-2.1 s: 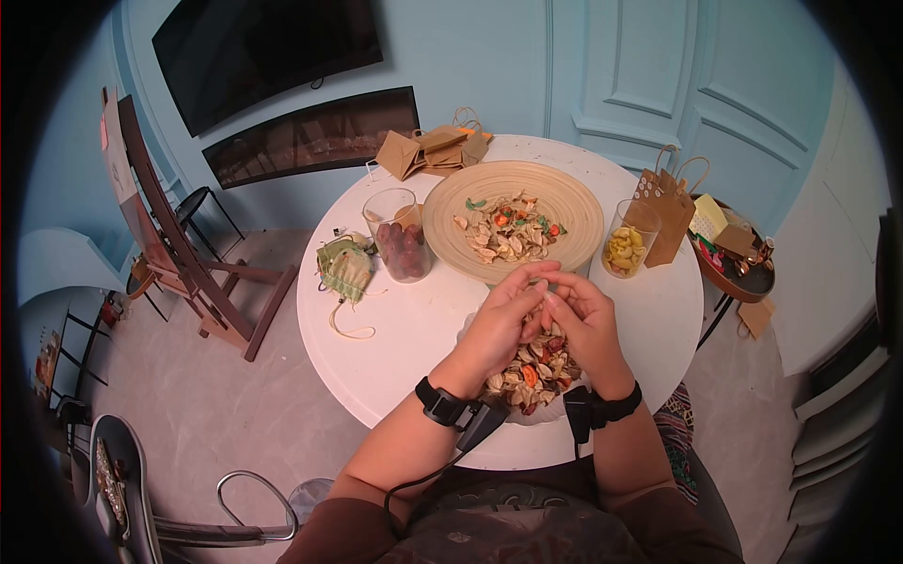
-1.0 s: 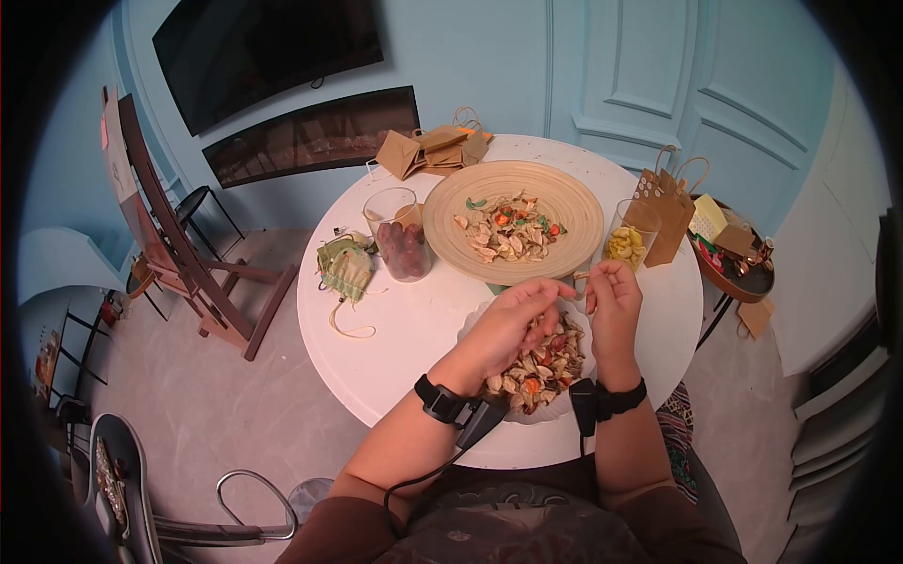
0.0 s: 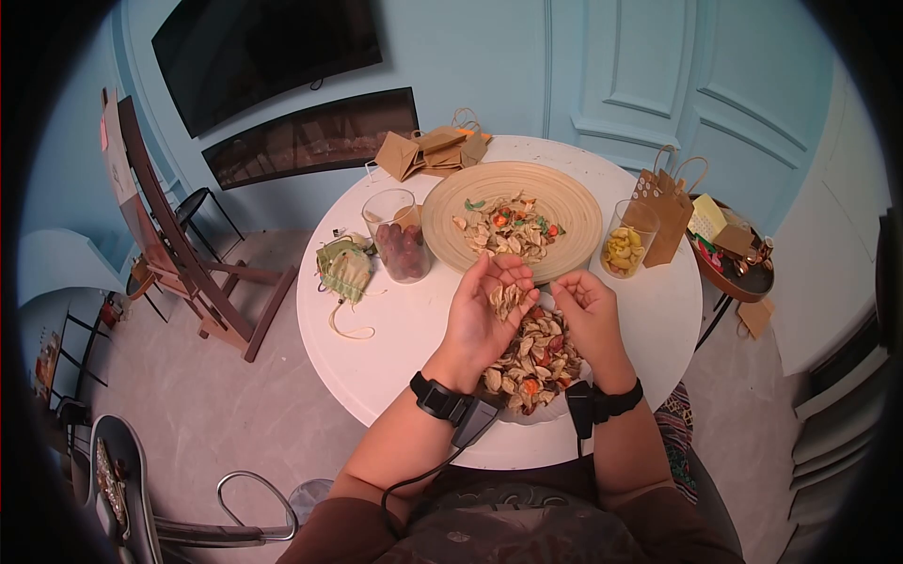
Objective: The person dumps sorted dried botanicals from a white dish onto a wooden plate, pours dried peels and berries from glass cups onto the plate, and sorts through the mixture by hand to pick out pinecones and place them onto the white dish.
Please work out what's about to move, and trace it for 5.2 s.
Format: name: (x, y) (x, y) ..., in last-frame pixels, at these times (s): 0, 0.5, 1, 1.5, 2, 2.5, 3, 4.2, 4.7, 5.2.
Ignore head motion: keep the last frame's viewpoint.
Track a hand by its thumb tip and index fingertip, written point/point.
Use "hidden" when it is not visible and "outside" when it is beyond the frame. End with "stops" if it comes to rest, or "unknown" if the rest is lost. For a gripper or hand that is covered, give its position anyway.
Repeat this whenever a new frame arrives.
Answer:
white scalloped dish: (528, 362) (528, 362) (528, 362) (528, 362) (521, 371) (534, 365) (557, 119) (521, 137) (520, 146) (520, 152)
left hand: (479, 254)/(515, 261) (481, 253)/(517, 264) (460, 248)/(484, 261) (458, 310)/(461, 306) (467, 354)/(465, 332) (448, 331)/(470, 289) (454, 128)/(478, 122) (443, 132)/(453, 163) (444, 144)/(452, 170) (447, 152)/(454, 175)
right hand: (553, 286)/(553, 289) (553, 285)/(552, 290) (571, 275)/(570, 276) (607, 326)/(604, 311) (579, 350)/(568, 329) (615, 323)/(598, 284) (634, 117)/(608, 114) (624, 123)/(594, 150) (623, 123)/(591, 169) (618, 124)/(592, 176)

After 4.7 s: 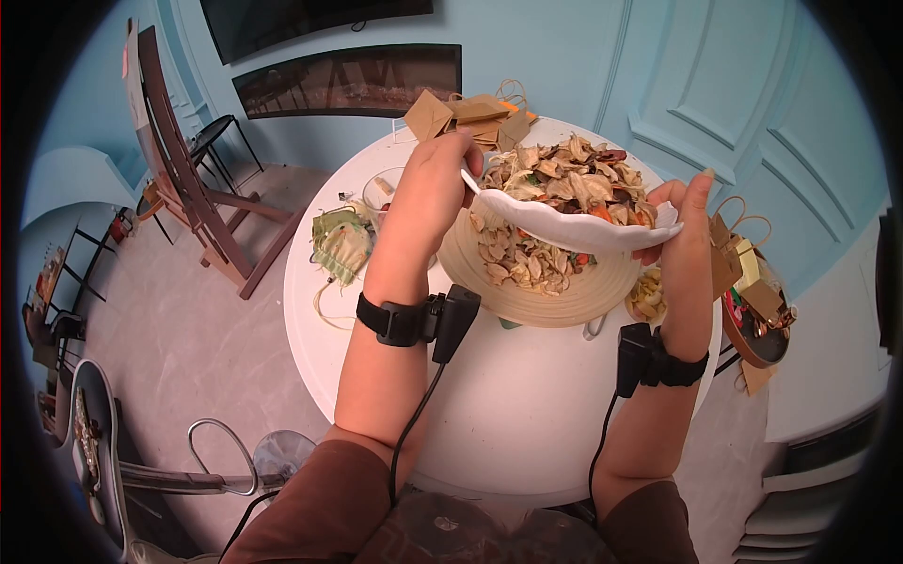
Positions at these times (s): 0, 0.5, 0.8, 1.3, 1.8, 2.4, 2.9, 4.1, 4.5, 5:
left hand: (471, 136)/(474, 173) (473, 147)/(476, 178) (474, 147)/(476, 179) (473, 149)/(473, 181) stops
right hand: (708, 173)/(650, 211) (701, 171)/(648, 221) (701, 170)/(648, 220) (697, 170)/(645, 221) (690, 171)/(642, 222) (688, 170)/(642, 229) (689, 171)/(646, 233) (694, 173)/(653, 235) (694, 172)/(654, 240) (699, 173)/(666, 235)

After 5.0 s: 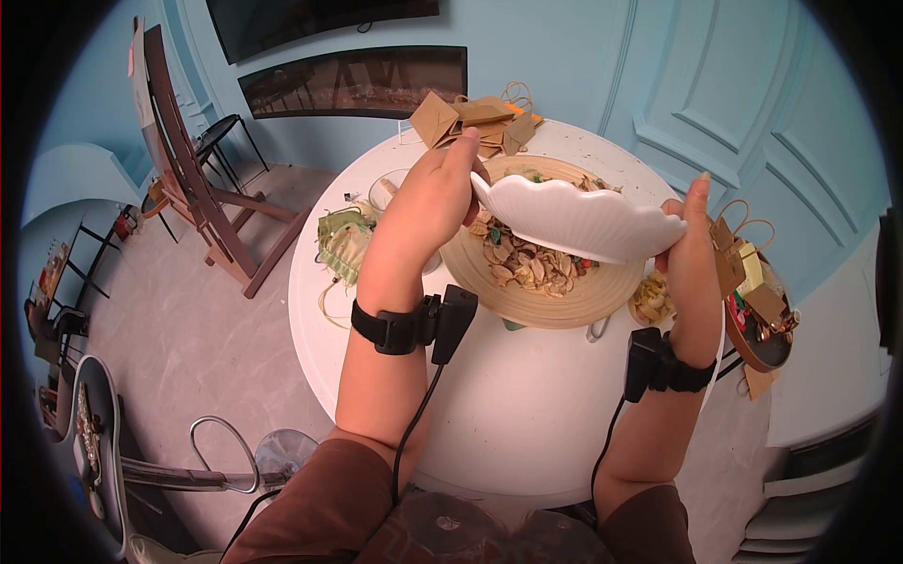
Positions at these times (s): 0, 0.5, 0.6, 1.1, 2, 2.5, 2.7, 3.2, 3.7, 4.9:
white scalloped dish: (577, 219) (584, 223) (586, 223) (596, 220) (596, 210) (586, 199) (586, 190) (588, 178) (628, 270) (521, 435)
left hand: (469, 132)/(482, 189) (469, 121)/(483, 192) (469, 118)/(484, 194) (495, 116)/(482, 206) (551, 173)/(492, 198) (525, 146)/(483, 191) (511, 130)/(474, 193) (468, 108)/(468, 193) (525, 235)/(491, 208) (477, 439)/(469, 398)
right hand: (703, 177)/(669, 238) (717, 181)/(676, 242) (720, 182)/(676, 241) (724, 181)/(675, 254) (706, 180)/(657, 231) (709, 183)/(647, 240) (726, 184)/(653, 240) (740, 193)/(660, 239) (785, 247)/(720, 271) (582, 409)/(583, 402)

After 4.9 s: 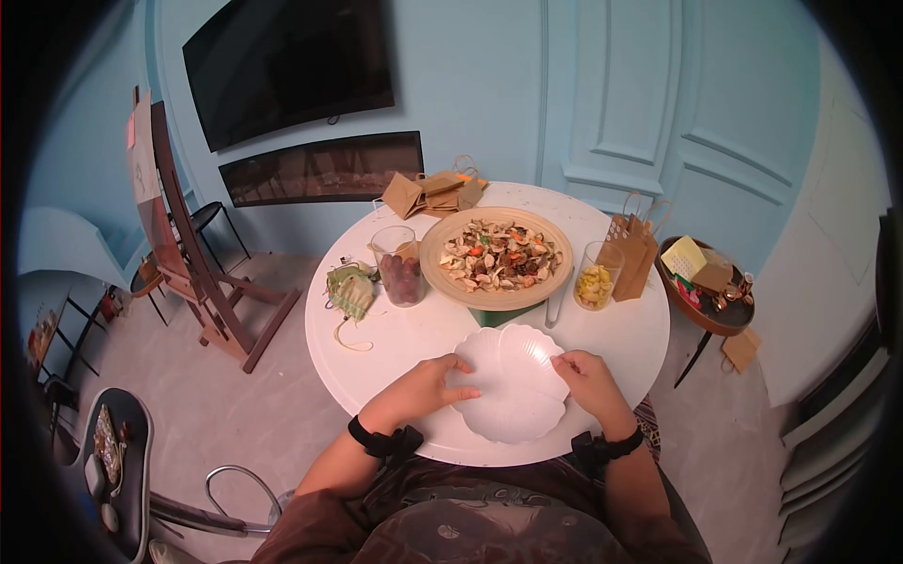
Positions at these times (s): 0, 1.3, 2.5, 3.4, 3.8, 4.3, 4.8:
white scalloped dish: (511, 382) (501, 339) stops
clear glass for yellow peels: (597, 275) (597, 275) (597, 275) (595, 263) (595, 225) (544, 223) (512, 203)
left hand: (479, 395)/(467, 372) (467, 241)/(452, 228) (488, 246)/(474, 234) (513, 250)/(502, 221) (543, 270)/(527, 208) (558, 274)/(531, 192) (542, 243)/(477, 175)
right hand: (554, 362)/(555, 364) (550, 231)/(558, 226) (549, 233)/(556, 224) (594, 271)/(605, 234) (600, 245)/(614, 185) (540, 275)/(561, 175) (533, 263)/(527, 201)

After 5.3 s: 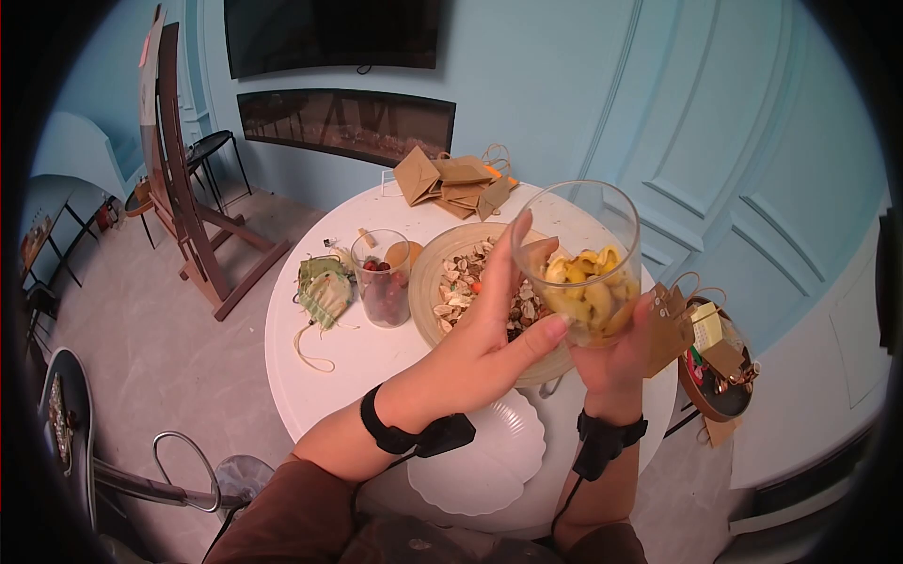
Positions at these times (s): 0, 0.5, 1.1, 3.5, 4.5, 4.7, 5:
clear glass for yellow peels: (581, 268) (670, 269) (642, 299) (629, 294) (572, 293) (552, 299) (563, 322)
left hand: (566, 322)/(515, 218) (537, 291)/(524, 223) (522, 278)/(519, 221) (532, 284)/(531, 231) (572, 356)/(510, 208) (573, 368)/(505, 203) (576, 394)/(540, 228)
right hand: (652, 298)/(586, 252) (715, 286)/(685, 267) (684, 293)/(671, 279) (637, 291)/(665, 263) (644, 319)/(613, 260) (596, 376)/(587, 282) (546, 414)/(563, 281)

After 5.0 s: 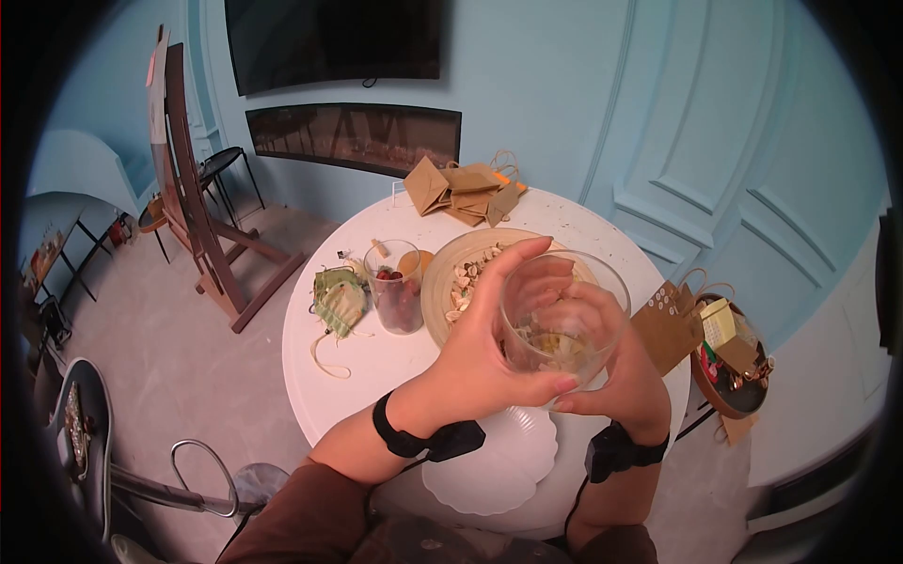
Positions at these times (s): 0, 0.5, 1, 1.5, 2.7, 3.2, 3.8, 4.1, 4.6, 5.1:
clear glass for yellow peels: (562, 321) (641, 324) (654, 353) (627, 359) stops
clear glass for red berries: (397, 288) (397, 288) (397, 288) (410, 291) (439, 255) (461, 256) (460, 269) (466, 291) (473, 272) (497, 240)
left hand: (575, 390)/(538, 233) (509, 372)/(444, 210) (395, 308)/(340, 254) (423, 315)/(391, 268) (402, 274)/(413, 211) (401, 260)/(435, 210) (392, 267)/(429, 223) (386, 285)/(430, 238) (393, 256)/(438, 218) (416, 226)/(467, 197)
right hand: (549, 411)/(565, 283) (589, 390)/(644, 272) (623, 367)/(669, 334) (597, 373)/(643, 349) unknown

